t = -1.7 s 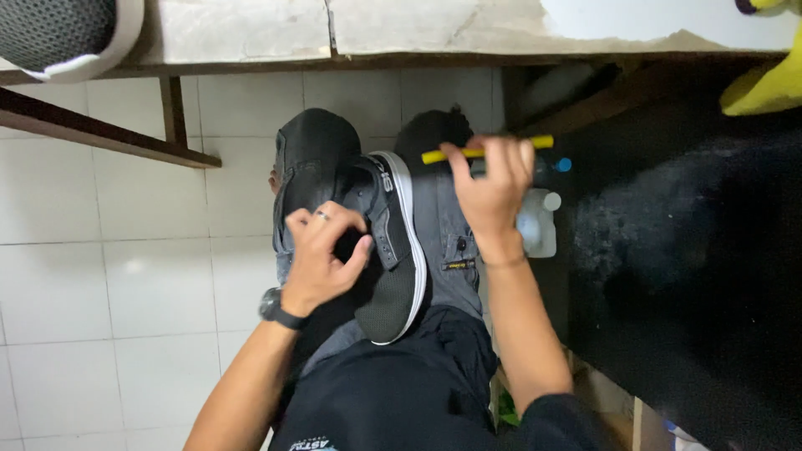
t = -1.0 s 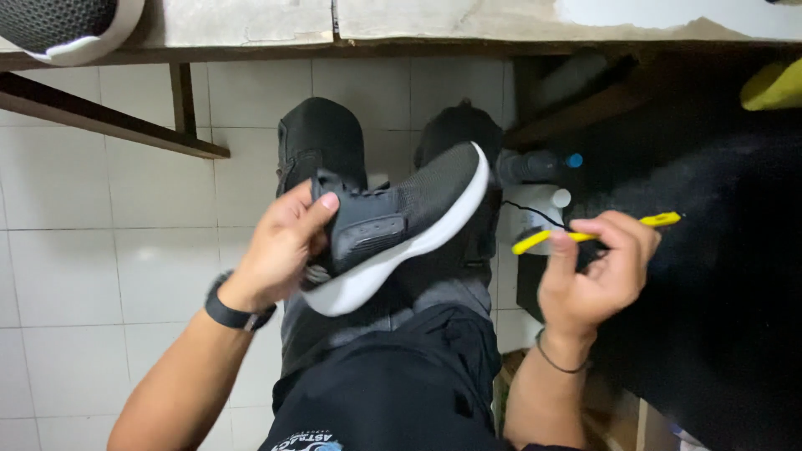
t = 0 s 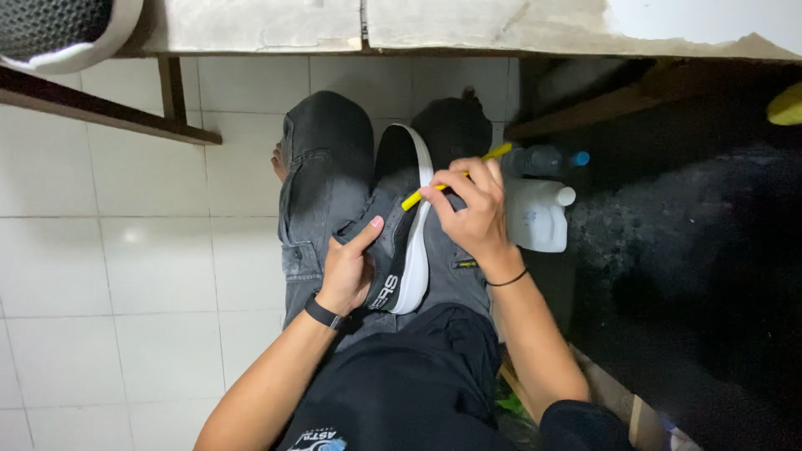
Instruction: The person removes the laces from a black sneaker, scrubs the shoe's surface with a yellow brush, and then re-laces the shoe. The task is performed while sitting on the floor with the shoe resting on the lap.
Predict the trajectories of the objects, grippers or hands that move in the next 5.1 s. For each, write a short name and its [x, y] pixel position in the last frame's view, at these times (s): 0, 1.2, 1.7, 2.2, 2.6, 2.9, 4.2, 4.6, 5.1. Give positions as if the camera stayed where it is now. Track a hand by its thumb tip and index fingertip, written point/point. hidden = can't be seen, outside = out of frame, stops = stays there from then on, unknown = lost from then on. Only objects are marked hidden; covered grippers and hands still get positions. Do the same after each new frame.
black sneaker with white sole: [393, 223] [396, 218] [397, 218] [395, 219] [396, 225] [398, 227] [432, 218] [444, 223] [398, 212]
yellow brush: [457, 177] [430, 214] [432, 214] [476, 169] [442, 194] [453, 176] [548, 192] [593, 192] outside
left hand: [381, 216]/[382, 207] [374, 210]/[376, 211] [375, 205]/[379, 209] [377, 209]/[379, 207] [376, 212]/[380, 203] [377, 211]/[380, 203] [439, 246]/[442, 255] [445, 263]/[451, 239] [388, 231]/[360, 222]
right hand: [421, 187]/[433, 184] [393, 232]/[403, 230] [393, 226]/[404, 226] [435, 170]/[449, 174] [395, 200]/[412, 204] [407, 178]/[425, 186] [493, 189]/[520, 195] [535, 181]/[560, 191] outside

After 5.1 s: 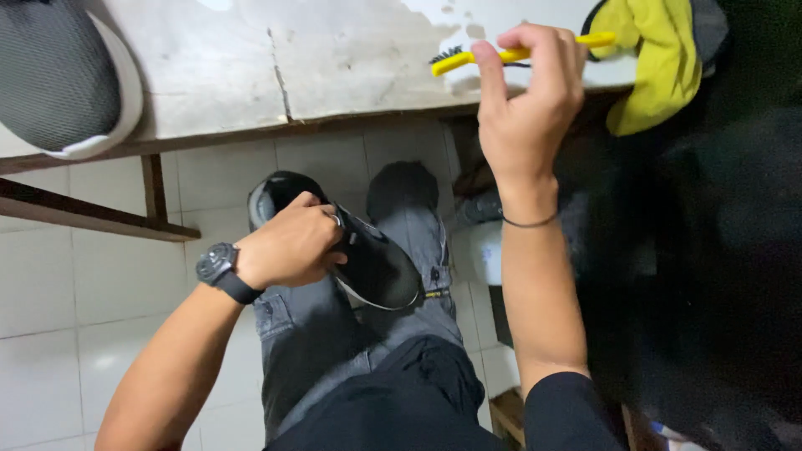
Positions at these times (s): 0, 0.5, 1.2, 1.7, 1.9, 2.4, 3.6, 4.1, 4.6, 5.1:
black sneaker with white sole: [348, 244] [327, 256] [347, 254] [350, 249] [350, 250] [347, 250] [344, 259] stops
yellow brush: [523, 53] [456, 42] stops
black shoelace: [516, 65] [424, 175] [388, 265] [394, 265] [390, 267] [388, 265] [339, 271] [399, 281] [396, 292] [403, 296]
left hand: [342, 261]/[318, 257] [330, 243]/[313, 246] [356, 250]/[342, 254] [366, 265]/[359, 259] [367, 266]/[361, 261] [365, 262]/[366, 267] [387, 361]/[425, 386] [395, 284]/[400, 277] [341, 307]/[333, 315] [315, 320]/[310, 325]
right hand: [481, 39]/[505, 48] [437, 191]/[424, 167] [396, 265]/[385, 263] [389, 259]/[385, 259] [385, 264]/[383, 265] [382, 265]/[378, 257] [369, 277]/[371, 277] [399, 282]/[411, 297] [508, 267]/[501, 276] [530, 284]/[497, 270]

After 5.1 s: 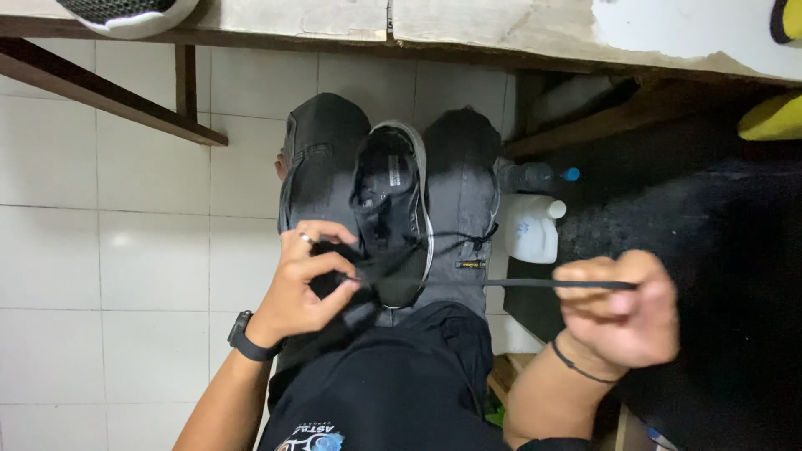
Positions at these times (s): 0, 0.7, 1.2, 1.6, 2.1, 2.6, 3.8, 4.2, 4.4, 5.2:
black shoelace: [464, 278] [393, 258] [371, 243] [351, 250] [285, 244] [287, 241] [372, 242] [412, 238] [462, 233] [449, 223]
left hand: [357, 278]/[350, 282] [297, 258]/[283, 285] [362, 260]/[376, 208] [321, 235]/[327, 250] [358, 240]/[355, 258] [370, 244]/[366, 251] [364, 236]/[359, 242] [370, 262]/[388, 221] [379, 263]/[389, 219] [380, 263]/[370, 226]
right hand: [625, 306]/[582, 277] [424, 250]/[445, 276] [360, 244]/[364, 248] [360, 211]/[371, 197] [410, 205]/[409, 215] [395, 207]/[399, 215] [381, 236]/[383, 232] [422, 231]/[427, 236] [578, 223]/[582, 215] [567, 202]/[570, 219]

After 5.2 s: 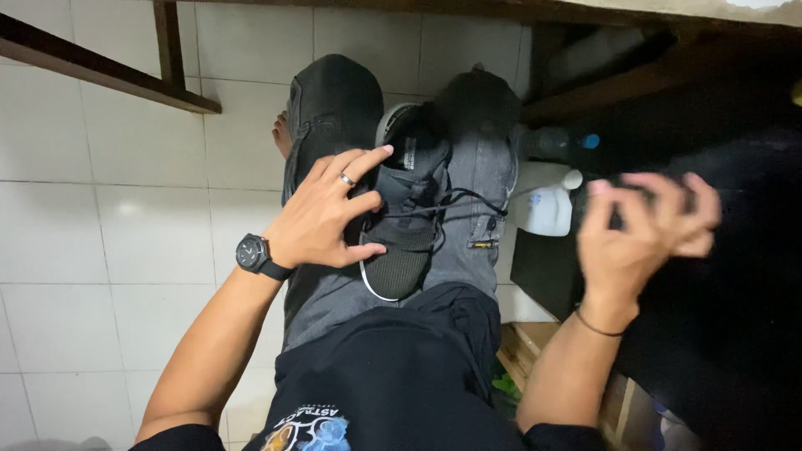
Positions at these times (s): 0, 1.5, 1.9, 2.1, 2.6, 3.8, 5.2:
black shoelace: [457, 204] [403, 230] [402, 230] [411, 229] [428, 224] [432, 242] [419, 235]
left hand: [383, 249]/[372, 209] [371, 238]/[367, 243] [372, 238]/[369, 233] [376, 239]/[370, 237] [375, 235]/[375, 227] [410, 236]/[378, 213] [430, 249]/[457, 202]
right hand: [588, 182]/[591, 201] [406, 235]/[406, 232] [409, 231]/[408, 224] [410, 230]/[411, 224] [456, 226]/[455, 224] [442, 252]/[468, 268] [431, 217]/[457, 244]

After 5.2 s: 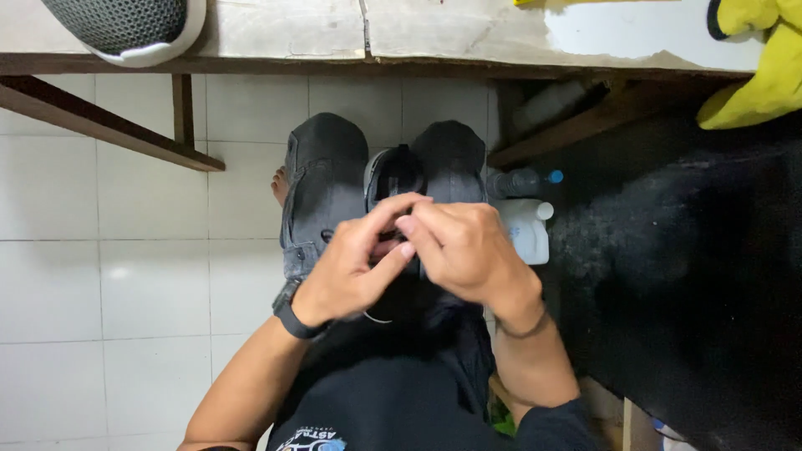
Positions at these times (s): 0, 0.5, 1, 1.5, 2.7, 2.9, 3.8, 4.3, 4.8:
black shoelace: [399, 236] [413, 217] [405, 201] [384, 213] [442, 217] [428, 216] [439, 192] [428, 201] [427, 195]
left hand: [408, 246]/[427, 206] [375, 229]/[383, 235] [368, 229]/[378, 228] [381, 233]/[395, 230] [400, 226]/[392, 241] [427, 218]/[418, 232] [426, 196]/[422, 210] [425, 191]/[421, 208] [421, 189]/[418, 207]
right hand: [407, 219]/[431, 243] [449, 210]/[457, 236] [452, 205]/[442, 197] [407, 222]/[398, 222] [515, 212]/[517, 193] [432, 221]/[431, 207] [404, 248]/[407, 239] [400, 261]/[406, 261] [405, 267]/[432, 276]

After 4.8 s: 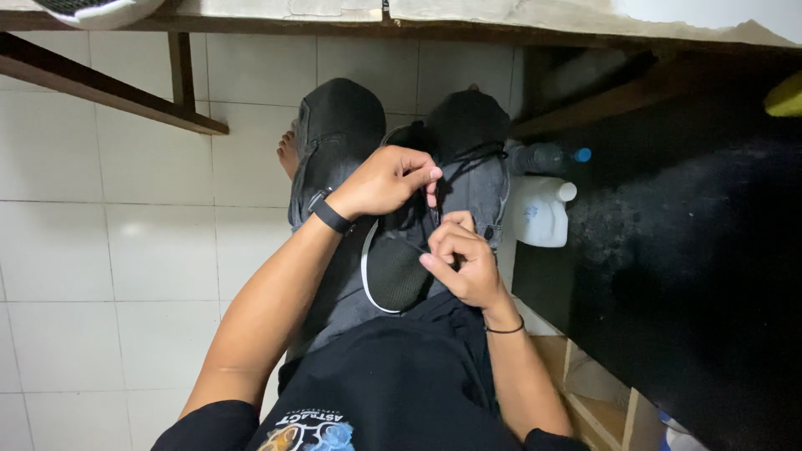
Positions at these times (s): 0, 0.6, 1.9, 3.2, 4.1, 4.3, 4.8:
black sneaker with white sole: [401, 223] [401, 217] [400, 220] [402, 214] [405, 216] [405, 216] [417, 245]
black shoelace: [445, 182] [432, 121] [431, 130] [414, 119] [402, 110] [417, 111] [476, 163]
left hand: [439, 174]/[435, 194] [411, 112]/[423, 133] [430, 123]/[437, 147] [384, 109]/[399, 138] [374, 115]/[390, 145] [403, 133]/[413, 162] [466, 185]/[456, 222]
right hand: [417, 259]/[446, 269] [412, 241]/[432, 222] [412, 245]/[417, 239] [419, 232]/[425, 223] [427, 224]/[423, 214] [421, 230]/[422, 221] [456, 193]/[497, 165]

